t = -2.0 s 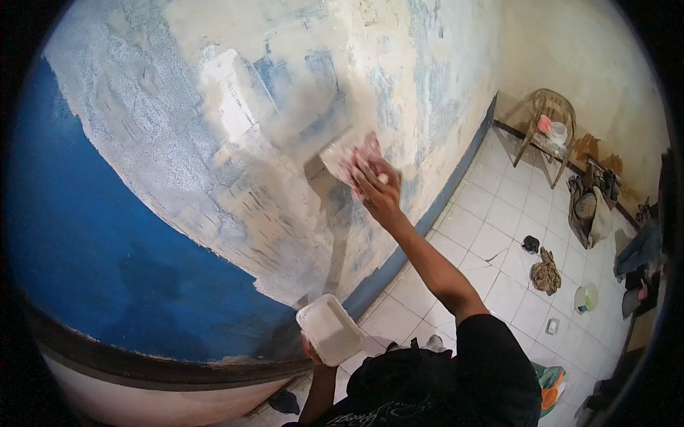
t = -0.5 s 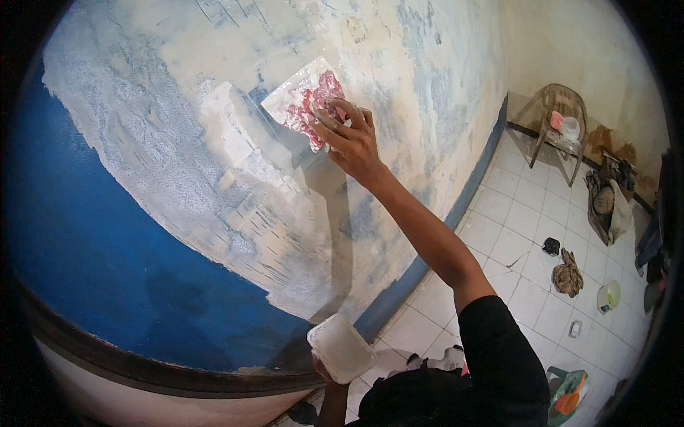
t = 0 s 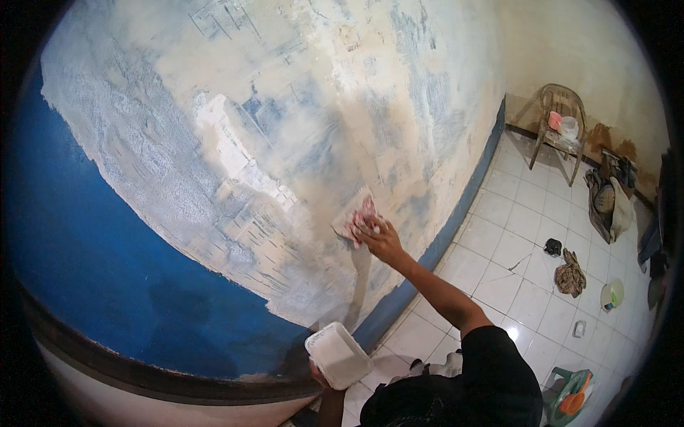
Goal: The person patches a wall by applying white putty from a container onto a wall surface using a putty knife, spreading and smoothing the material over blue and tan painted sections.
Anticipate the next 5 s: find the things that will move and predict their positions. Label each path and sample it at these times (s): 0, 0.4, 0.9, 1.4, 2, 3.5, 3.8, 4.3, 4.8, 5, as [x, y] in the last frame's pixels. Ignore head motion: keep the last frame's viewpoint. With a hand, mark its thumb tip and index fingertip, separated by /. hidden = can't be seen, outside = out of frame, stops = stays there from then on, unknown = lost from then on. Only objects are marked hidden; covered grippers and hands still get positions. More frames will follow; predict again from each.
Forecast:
wide red putty knife: [357, 217] [377, 226] [350, 158] [389, 241] [283, 130] [375, 219] [395, 258] [329, 152] [345, 195] [354, 213]
left hand: [310, 363]/[331, 336] [316, 360]/[337, 338] [313, 364]/[331, 340] [306, 359]/[325, 342] [307, 364]/[326, 341] [327, 357]/[331, 336] [309, 350]/[336, 329] [315, 355]/[335, 334] [318, 358]/[327, 337] [307, 359]/[328, 336]
right hand: [367, 238]/[354, 230] [388, 245]/[376, 235] [364, 180]/[349, 167] [396, 260]/[386, 250] [302, 165]/[283, 152] [381, 234]/[371, 224] [402, 275]/[393, 263] [336, 185]/[328, 175] [345, 221]/[339, 211] [353, 236]/[348, 227]

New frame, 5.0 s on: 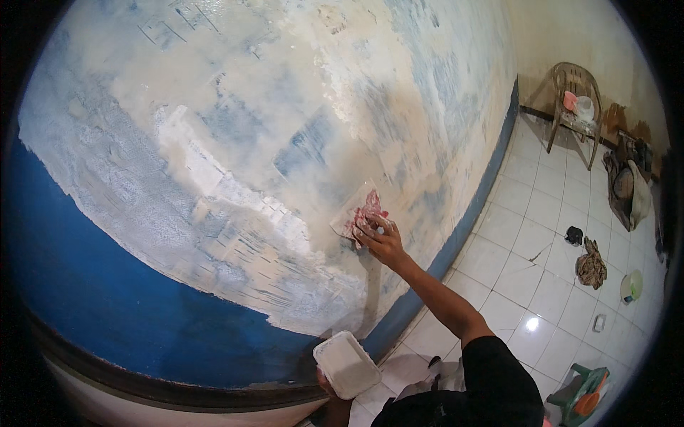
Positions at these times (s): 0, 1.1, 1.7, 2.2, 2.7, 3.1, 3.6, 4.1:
wide red putty knife: [360, 215] [363, 250] [377, 244] [254, 101] [272, 132] [350, 228] [397, 266] [253, 46]
left hand: [316, 369]/[338, 344] [355, 373]/[341, 355] [325, 370]/[351, 346] unknown
right hand: [361, 240]/[354, 231] [363, 273]/[357, 269] [383, 273]/[372, 266] [274, 137]/[251, 133] [288, 172]/[269, 167] [354, 256]/[344, 249] [404, 285]/[392, 278] [280, 74]/[253, 67]

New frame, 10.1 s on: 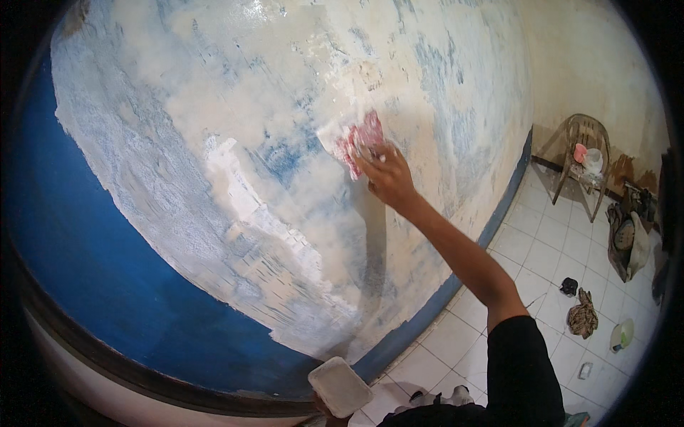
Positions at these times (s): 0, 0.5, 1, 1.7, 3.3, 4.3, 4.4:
wide red putty knife: [355, 140] [407, 266] [295, 65] [399, 284] [377, 242] [457, 359] [460, 357]
right hand: [372, 173]/[353, 154] [413, 287]/[403, 278] [329, 102]/[303, 78] [407, 303]/[397, 294] [389, 265]/[378, 249] [458, 366]/[457, 359] [463, 364]/[461, 358]

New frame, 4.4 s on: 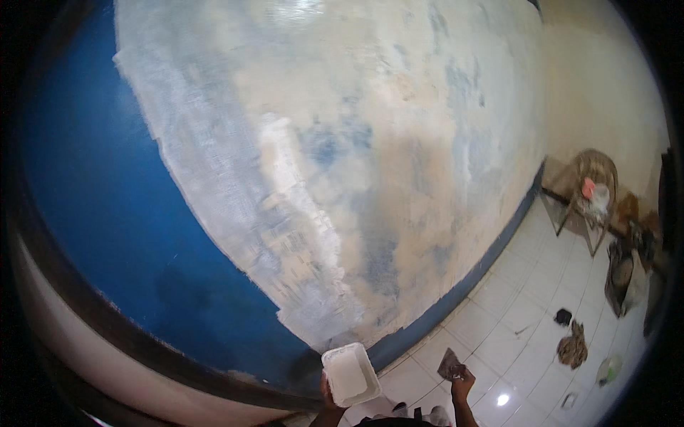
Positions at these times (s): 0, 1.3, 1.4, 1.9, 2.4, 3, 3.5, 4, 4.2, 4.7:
wide red putty knife: [451, 366] [426, 381] [423, 384] [404, 390] [386, 374] [359, 382] [355, 386] [355, 395] [354, 391] [368, 379]
white plastic putty container: [351, 375] [416, 393] [415, 393] [397, 400] [365, 392] [340, 388] [348, 393] [335, 392] [330, 391] [330, 406]
left hand: [320, 371]/[340, 361] [392, 391]/[411, 376] [389, 392]/[409, 376] [365, 402]/[385, 383] [332, 390]/[356, 375] [312, 380]/[337, 368] [323, 383]/[346, 373] unknown
right hand: [453, 373]/[453, 367] [435, 382]/[433, 368] [432, 384]/[431, 370] [418, 389]/[415, 374] [397, 379]/[396, 363] [367, 383]/[371, 372] [358, 388]/[357, 381] [361, 395]/[359, 390] [366, 394]/[361, 391] [380, 385]/[375, 382]

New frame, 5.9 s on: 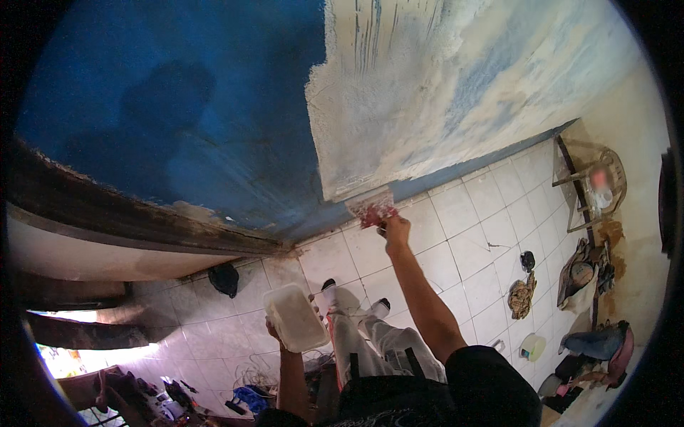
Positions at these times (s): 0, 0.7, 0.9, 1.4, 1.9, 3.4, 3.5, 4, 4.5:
wide red putty knife: [372, 207] [357, 191] [364, 184] [369, 191] [372, 198] [380, 186] [371, 194] [373, 192] [381, 174]
right hand: [384, 209]/[382, 212] [371, 185]/[369, 192] [381, 184]/[379, 189] [384, 190]/[380, 196] [384, 199]/[381, 202] [395, 184]/[389, 186] [389, 184]/[383, 186] [391, 189]/[388, 190] [398, 166]/[395, 179]

